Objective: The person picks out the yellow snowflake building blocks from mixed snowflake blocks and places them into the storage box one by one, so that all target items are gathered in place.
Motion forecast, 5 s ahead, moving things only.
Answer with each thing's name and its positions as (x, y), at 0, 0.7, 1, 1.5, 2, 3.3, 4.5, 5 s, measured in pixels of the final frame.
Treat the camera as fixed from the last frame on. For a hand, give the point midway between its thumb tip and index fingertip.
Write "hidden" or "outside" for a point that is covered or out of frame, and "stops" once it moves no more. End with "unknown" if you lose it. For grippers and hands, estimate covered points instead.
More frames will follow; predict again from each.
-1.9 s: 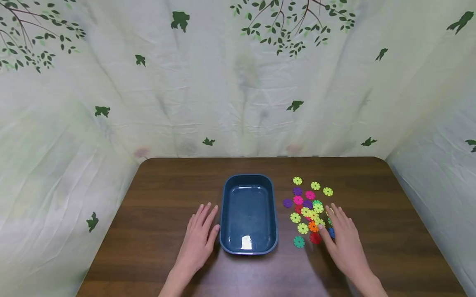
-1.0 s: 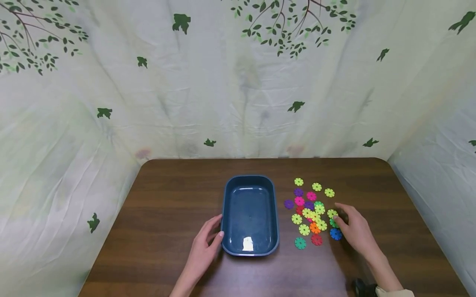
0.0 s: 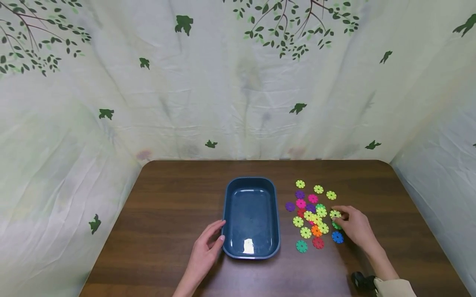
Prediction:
yellow snowflake block: (335, 214) (335, 216) (332, 215) (317, 214) (301, 212) (264, 216) (241, 231) (238, 237)
right hand: (326, 215) (327, 213) (324, 212) (311, 211) (296, 210) (259, 215) (235, 228) (232, 234)

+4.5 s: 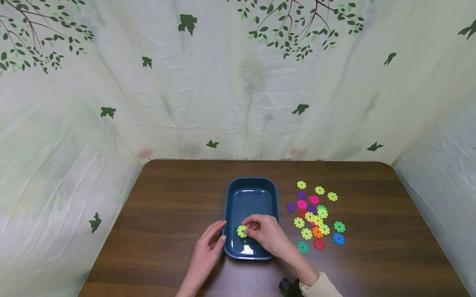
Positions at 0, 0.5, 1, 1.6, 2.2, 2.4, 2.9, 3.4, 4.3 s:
yellow snowflake block: (242, 231) (240, 238) (237, 240) stops
right hand: (236, 228) (233, 235) (231, 237) (231, 234) (233, 229) (238, 228) (257, 221) (278, 219) (312, 225)

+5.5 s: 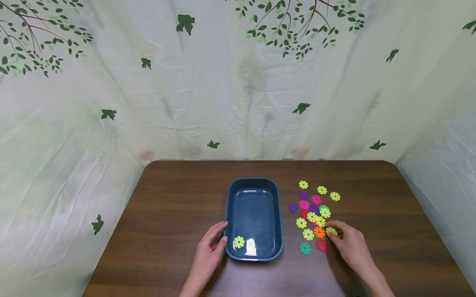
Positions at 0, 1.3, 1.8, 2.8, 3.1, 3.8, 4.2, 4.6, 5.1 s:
yellow snowflake block: (331, 232) (308, 220) (294, 216) (266, 214) (258, 214) (245, 221) (241, 220) (239, 225) (239, 228)
right hand: (319, 230) (300, 218) (287, 215) (257, 214) (249, 213) (236, 217) (233, 216) (230, 222) (231, 224)

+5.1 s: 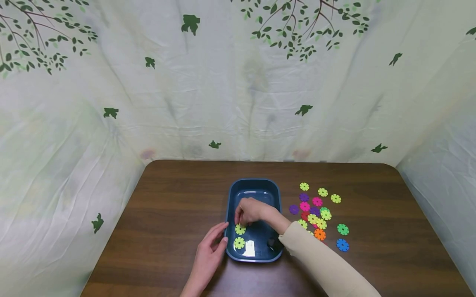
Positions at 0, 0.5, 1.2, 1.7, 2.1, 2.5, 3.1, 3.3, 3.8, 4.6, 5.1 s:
right hand: (232, 224) (232, 223) (233, 212) (241, 210) (254, 210) (267, 216) (290, 222) (298, 223) (312, 223) stops

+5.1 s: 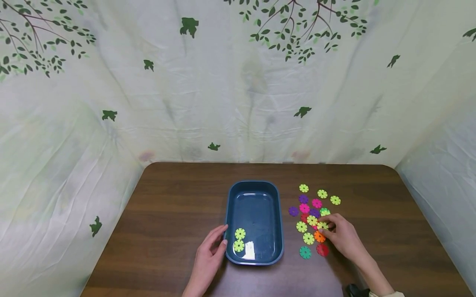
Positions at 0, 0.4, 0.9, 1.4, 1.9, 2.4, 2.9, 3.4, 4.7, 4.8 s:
yellow snowflake block: (323, 226) (324, 228) (322, 228) (314, 225) (306, 221) (298, 217) (290, 213) (278, 213) (253, 209) (251, 209)
right hand: (311, 226) (315, 226) (316, 225) (308, 224) (301, 219) (292, 215) (284, 211) (271, 210) (247, 206) (245, 206)

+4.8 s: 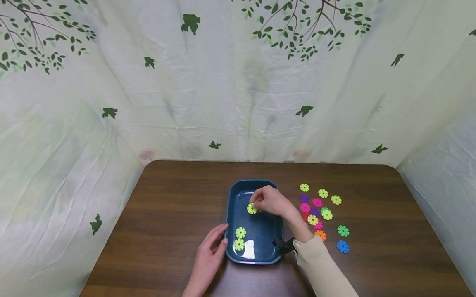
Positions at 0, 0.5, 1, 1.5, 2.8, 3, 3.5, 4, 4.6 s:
yellow snowflake block: (252, 209) (242, 211) (242, 216) (242, 219) stops
right hand: (245, 205) (236, 206) (235, 212) (234, 216) (234, 215) (233, 211) (234, 206) (241, 211) (259, 214)

